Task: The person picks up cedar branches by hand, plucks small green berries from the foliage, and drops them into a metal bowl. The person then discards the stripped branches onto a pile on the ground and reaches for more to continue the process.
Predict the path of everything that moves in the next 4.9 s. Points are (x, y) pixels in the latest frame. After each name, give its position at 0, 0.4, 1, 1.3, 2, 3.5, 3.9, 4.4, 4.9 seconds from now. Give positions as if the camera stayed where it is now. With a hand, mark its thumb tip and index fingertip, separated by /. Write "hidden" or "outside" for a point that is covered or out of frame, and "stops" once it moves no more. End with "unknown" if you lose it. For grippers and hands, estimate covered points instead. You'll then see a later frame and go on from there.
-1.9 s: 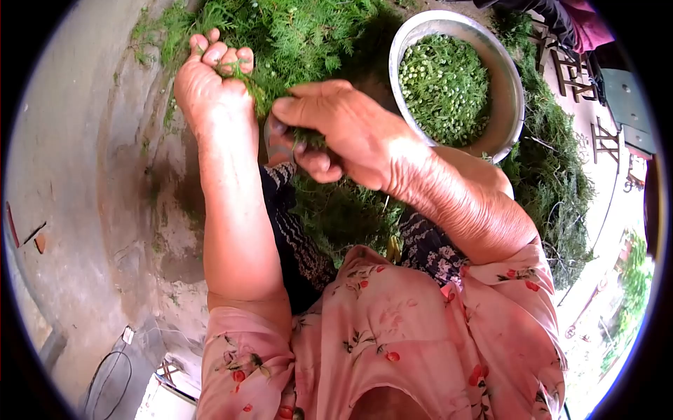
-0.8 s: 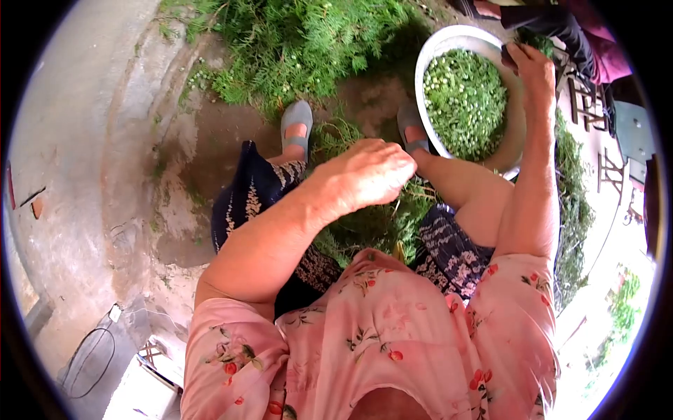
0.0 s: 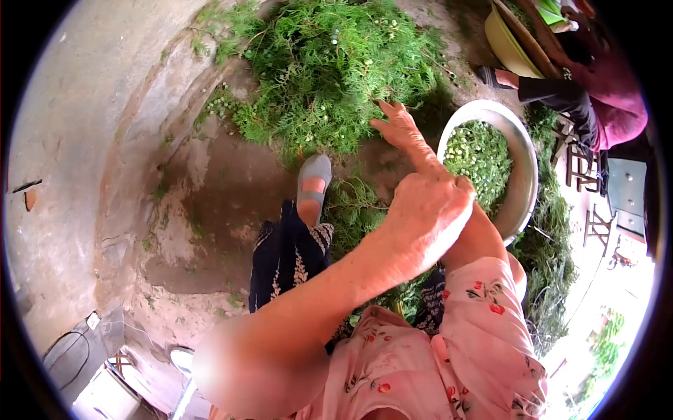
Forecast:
cedar sprig with green berries: hidden hidden (378, 154) (393, 292) (379, 376) (370, 354) stops
left hand: (453, 205)/(458, 181) (442, 194)/(445, 160) (416, 194)/(385, 154) (376, 299)/(377, 285) (376, 382)/(379, 370) (376, 350)/(377, 343) stops
right hand: (369, 124)/(377, 100) (349, 96)/(368, 83) (365, 221)/(388, 175) (360, 345)/(361, 334) (406, 367)/(405, 355) (396, 356)/(389, 341) (405, 338)/(389, 335) (391, 347)/(386, 333) (382, 347)/(379, 340)

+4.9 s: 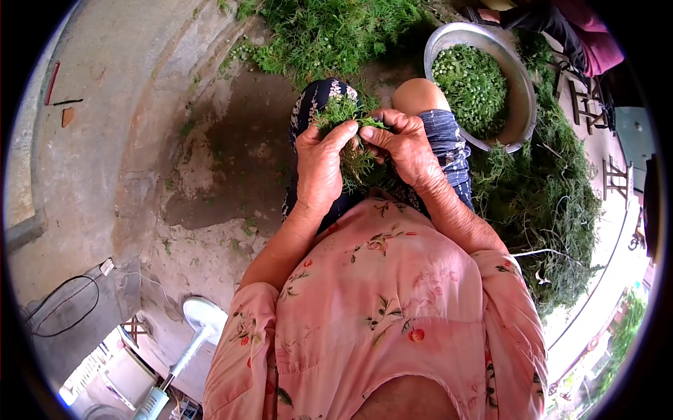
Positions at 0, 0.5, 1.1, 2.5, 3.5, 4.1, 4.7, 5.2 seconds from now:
cedar sprig with green berries: (352, 134) (350, 136) (349, 136) (354, 145) (369, 138) (361, 146) (352, 138) (358, 146)
left hand: (352, 124)/(352, 121) (343, 119)/(344, 121) (349, 120)/(349, 121) (366, 141)/(369, 128) (372, 139)/(367, 139) (369, 146)/(365, 142) (346, 128)/(346, 116) (352, 131)/(356, 126)
right hand: (364, 128)/(361, 126) (359, 135)/(355, 133) (365, 142)/(365, 134) (368, 116)/(367, 130) (374, 113)/(366, 108) (367, 114)/(361, 118) (372, 117)/(367, 128) (369, 139)/(367, 151)

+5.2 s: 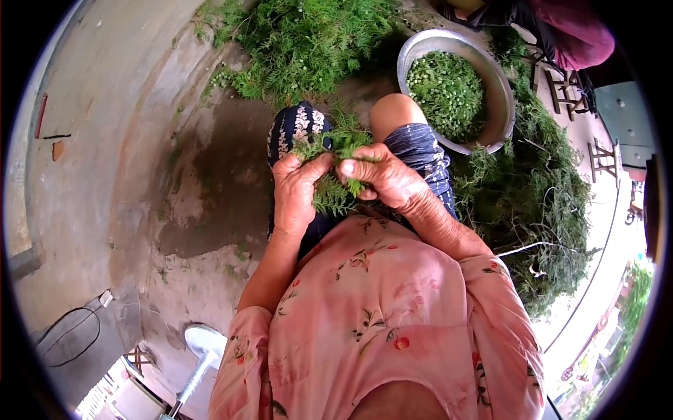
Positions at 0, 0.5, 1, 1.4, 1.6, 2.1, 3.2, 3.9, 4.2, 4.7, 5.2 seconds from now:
cedar sprig with green berries: (332, 170) (352, 172) (343, 163) (347, 167) (348, 166) (338, 155) hidden hidden hidden hidden hidden
handful of plucked berries and tips: (354, 183) (383, 192) (463, 118) (487, 105) hidden hidden hidden hidden hidden hidden hidden
left hand: (325, 156)/(329, 150) (348, 165)/(348, 158) (341, 156)/(339, 164) (344, 157)/(345, 156) (345, 157)/(346, 156) (329, 169)/(324, 162) (334, 197)/(328, 181) (341, 209)/(339, 190) (349, 172)/(345, 162) (315, 92)/(316, 90) (290, 86)/(290, 79)
right hand: (342, 163)/(341, 173) (363, 180)/(385, 194) (469, 105)/(461, 104) (498, 102)/(492, 100) (499, 101)/(495, 101) (504, 107)/(498, 101) (424, 79)/(420, 71) (403, 78)/(401, 71) (397, 77)/(393, 69) (350, 48)/(350, 51) (321, 58)/(325, 54)

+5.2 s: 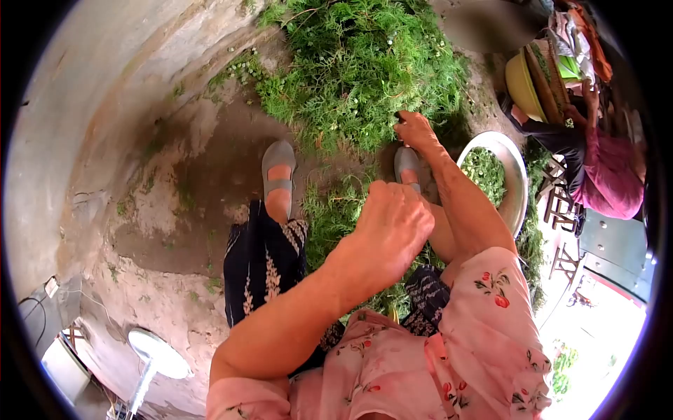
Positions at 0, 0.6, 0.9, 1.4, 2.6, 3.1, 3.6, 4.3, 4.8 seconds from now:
large bunch of cedar branches: (373, 76) (387, 82) (382, 84) (376, 64) (389, 50) (302, 80) (374, 38) (313, 92) (313, 92)
cedar branch with pale woody stem: hidden hidden hidden hidden hidden hidden hidden (430, 45) (406, 64)
left hand: (404, 228)/(409, 219) (402, 223)/(409, 201) (404, 221)/(413, 200) (408, 226)/(409, 198) (402, 221)/(404, 194) (393, 227)/(402, 201) (399, 221)/(405, 201) (396, 222)/(406, 197) (405, 215)/(412, 194)
right hand: (394, 125)/(397, 119) (361, 121)/(368, 109) (360, 123)/(362, 121) (373, 88)/(388, 82) (372, 59)/(381, 62) (323, 100)/(341, 97) (400, 66)/(409, 45) (398, 89)/(403, 78) (392, 86)/(401, 81)

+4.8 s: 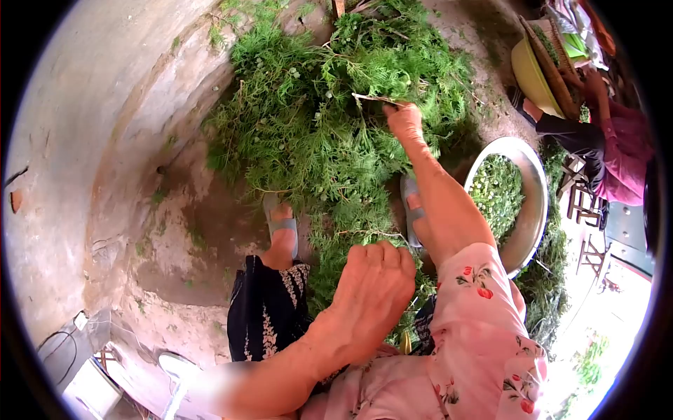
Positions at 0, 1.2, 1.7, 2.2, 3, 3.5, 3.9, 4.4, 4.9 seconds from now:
cedar branch with pale woody stem: (384, 92) (385, 165) (324, 178) (324, 178) hidden hidden hidden hidden hidden
thin forked cedar twig: hidden hidden hidden hidden hidden (297, 127) (372, 165) (426, 367) (418, 403)
left hand: (386, 282)/(395, 256) (379, 294)/(384, 284) (382, 290)/(378, 274) (373, 290)/(372, 263) (354, 287)/(344, 253) (351, 283)/(350, 263) (363, 289)/(366, 287) (413, 370)/(409, 340) (404, 403)/(403, 394)
right hand: (383, 107)/(393, 98) (427, 129)/(426, 138) (307, 172)/(305, 171) (309, 152)/(320, 135) (296, 112)/(296, 111) (297, 107)/(297, 104) (377, 129)/(375, 119) (443, 364)/(434, 357) (439, 407)/(432, 400)

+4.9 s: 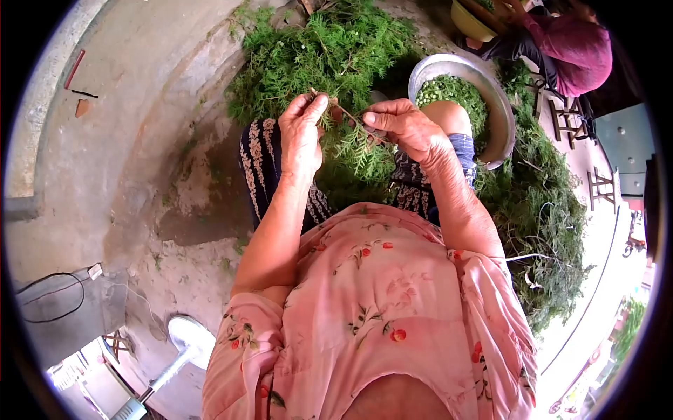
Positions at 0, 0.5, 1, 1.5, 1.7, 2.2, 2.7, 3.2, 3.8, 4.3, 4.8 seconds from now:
thin forked cedar twig: (349, 121) (343, 145) (334, 136) (317, 117) (312, 115) (310, 116) (312, 114) (305, 103) (267, 86) (245, 147) (245, 147)
long-stemmed cedar branch with berries: hidden hidden hidden hidden hidden hidden (346, 87) (338, 90) (320, 86) (333, 76) (317, 74)
left hand: (324, 97)/(324, 94) (344, 118)/(345, 121) (334, 108)/(337, 111) (302, 82)/(305, 87) (297, 80)/(303, 85) (288, 86)/(298, 90) (293, 91)/(304, 97) (286, 81)/(296, 87) (278, 78)/(276, 78) (315, 96)/(310, 99) (308, 95)/(302, 97)
right hand: (366, 112)/(363, 119) (342, 134)/(340, 139) (338, 140)/(333, 142) (332, 138)/(323, 145) (336, 142)/(329, 153) (480, 86)/(474, 91) (488, 107)/(488, 105) (342, 94)/(339, 80) (342, 93)/(342, 91) (345, 70)/(351, 60) (309, 113)/(308, 112)

